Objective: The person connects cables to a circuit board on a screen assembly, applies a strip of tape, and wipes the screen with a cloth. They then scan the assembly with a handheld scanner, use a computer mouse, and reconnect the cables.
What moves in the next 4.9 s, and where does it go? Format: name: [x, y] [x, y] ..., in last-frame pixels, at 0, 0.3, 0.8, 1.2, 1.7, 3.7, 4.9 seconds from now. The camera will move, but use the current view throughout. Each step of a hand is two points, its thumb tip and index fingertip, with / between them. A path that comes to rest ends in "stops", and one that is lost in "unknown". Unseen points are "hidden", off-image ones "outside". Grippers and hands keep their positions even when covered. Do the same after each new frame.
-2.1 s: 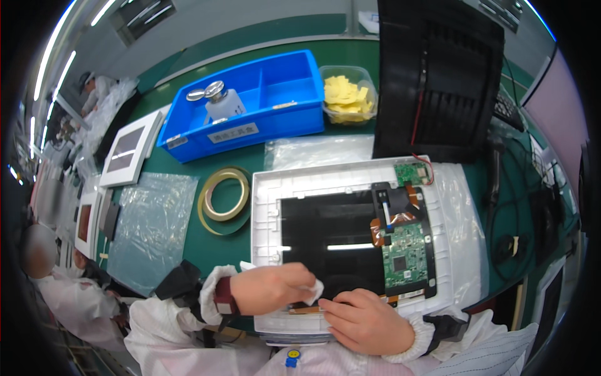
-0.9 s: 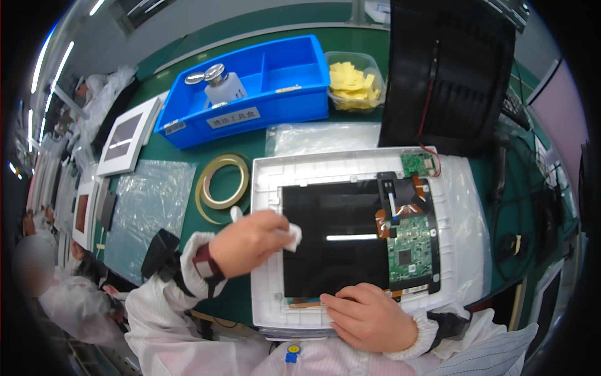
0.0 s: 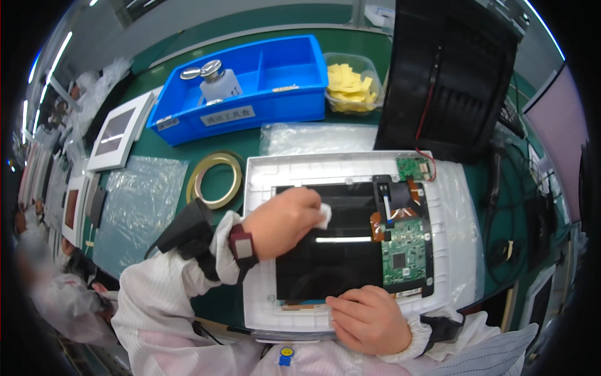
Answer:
white wiping cloth: [323, 216] [334, 286] [323, 240] [346, 269] [334, 280] [323, 167] [335, 164]
left hand: [314, 224]/[320, 219] [314, 293]/[326, 288] [308, 249]/[319, 243] [327, 276]/[337, 270] [314, 290]/[329, 281] [308, 181]/[316, 171] [321, 178]/[336, 164]

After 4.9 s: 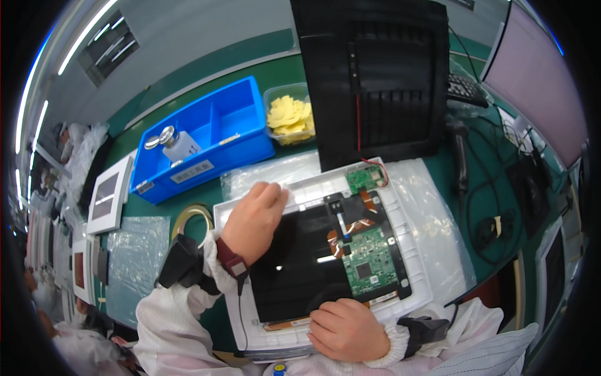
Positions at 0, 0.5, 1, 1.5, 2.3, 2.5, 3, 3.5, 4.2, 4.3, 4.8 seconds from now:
white wiping cloth: [285, 196] [279, 196] [328, 264] [280, 194] [329, 304] [341, 295] [339, 270] [293, 214] [324, 224] [316, 213] [243, 232]
left hand: [275, 211]/[285, 196] [268, 213]/[279, 197] [311, 289]/[328, 269] [272, 210]/[276, 193] [311, 322]/[316, 314] [323, 320]/[335, 307] [316, 289]/[330, 274] [281, 229]/[285, 216] [304, 245]/[323, 223] [299, 233]/[317, 210] [233, 248]/[238, 239]

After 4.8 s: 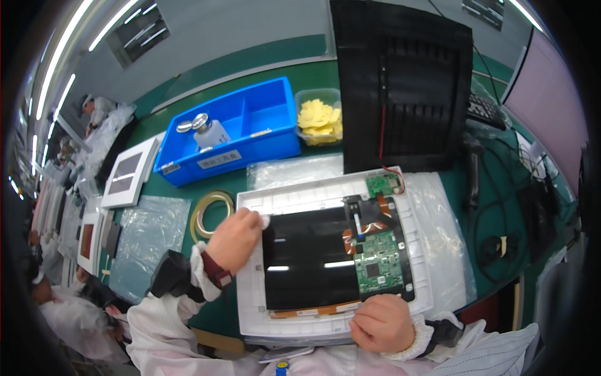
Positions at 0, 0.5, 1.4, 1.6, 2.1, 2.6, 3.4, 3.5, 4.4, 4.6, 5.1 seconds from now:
white wiping cloth: [264, 222] [237, 133] [229, 153] stops
black handheld barcode scanner: [473, 164] [473, 164] [473, 164] [473, 164] [473, 164] [464, 165] [524, 226] [486, 274] [425, 295] stops
left hand: [252, 236]/[258, 228] [225, 127]/[228, 115] [73, 231]/[85, 284] [283, 338]/[280, 333] [352, 346]/[385, 312] [361, 343]/[385, 310] [358, 338]/[391, 306] unknown
right hand: [353, 324]/[356, 322] [351, 320]/[360, 321] [356, 326]/[360, 325] [420, 308]/[423, 310] [513, 170]/[508, 170] [456, 149]/[457, 166] [507, 240]/[502, 220] [470, 300]/[464, 276] [414, 322]/[415, 315] [414, 321]/[414, 314] [414, 320]/[410, 308]

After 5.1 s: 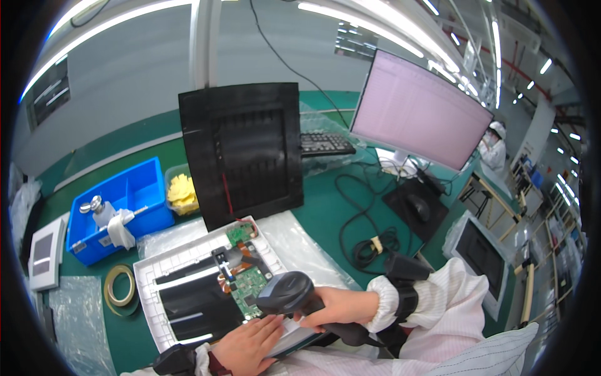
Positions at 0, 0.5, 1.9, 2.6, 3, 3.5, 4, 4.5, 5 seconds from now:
black handheld barcode scanner: [302, 303] [304, 303] [320, 299] [320, 303] [324, 302] [314, 301] [271, 345] [256, 347] [260, 334]
left hand: [279, 360]/[284, 327] [279, 360]/[284, 328] [285, 360]/[282, 326] [286, 360]/[285, 327] [285, 360]/[287, 326] [282, 349]/[288, 327] [295, 353]/[296, 320] [298, 370]/[295, 323] [290, 363]/[290, 334]
right hand: [302, 326]/[297, 320] [305, 330]/[297, 320] [322, 318]/[303, 315] [317, 328]/[301, 323] [322, 331]/[301, 312] [322, 335]/[296, 308] [292, 373]/[279, 360] [275, 373]/[266, 364] [280, 364]/[265, 353]

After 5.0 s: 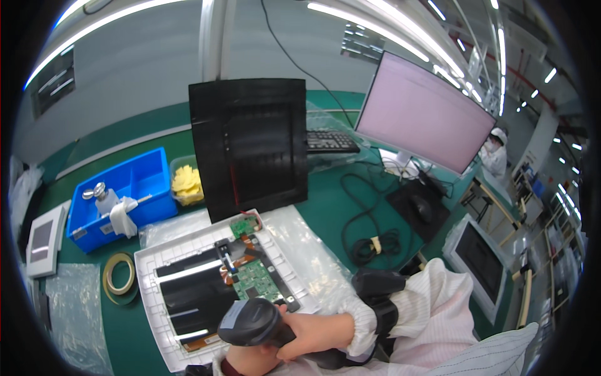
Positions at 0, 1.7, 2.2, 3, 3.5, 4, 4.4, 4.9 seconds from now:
black handheld barcode scanner: [261, 326] [330, 186] [330, 195] [334, 191] stops
left hand: [289, 358]/[290, 329] [286, 342]/[291, 317] [288, 345]/[294, 315] [288, 338]/[295, 316] [289, 347]/[295, 314] unknown
right hand: [280, 357]/[266, 346] [316, 189]/[320, 192] [327, 184]/[330, 189] [334, 182]/[336, 185] [349, 176]/[352, 177] [378, 165]/[377, 166] [381, 164]/[380, 165] [385, 167]/[385, 167]

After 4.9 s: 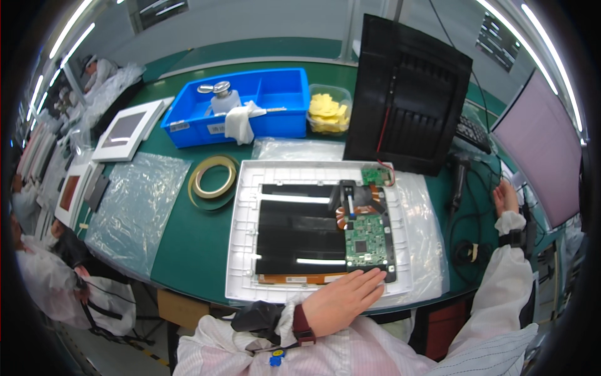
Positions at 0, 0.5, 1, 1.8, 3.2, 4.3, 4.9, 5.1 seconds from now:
right hand: [503, 181]/[502, 181] [496, 189]/[495, 183] [355, 317]/[347, 302] [344, 307]/[339, 293] [376, 313]/[379, 295] [520, 220]/[519, 220] [508, 229]/[513, 227] [501, 234]/[510, 227]

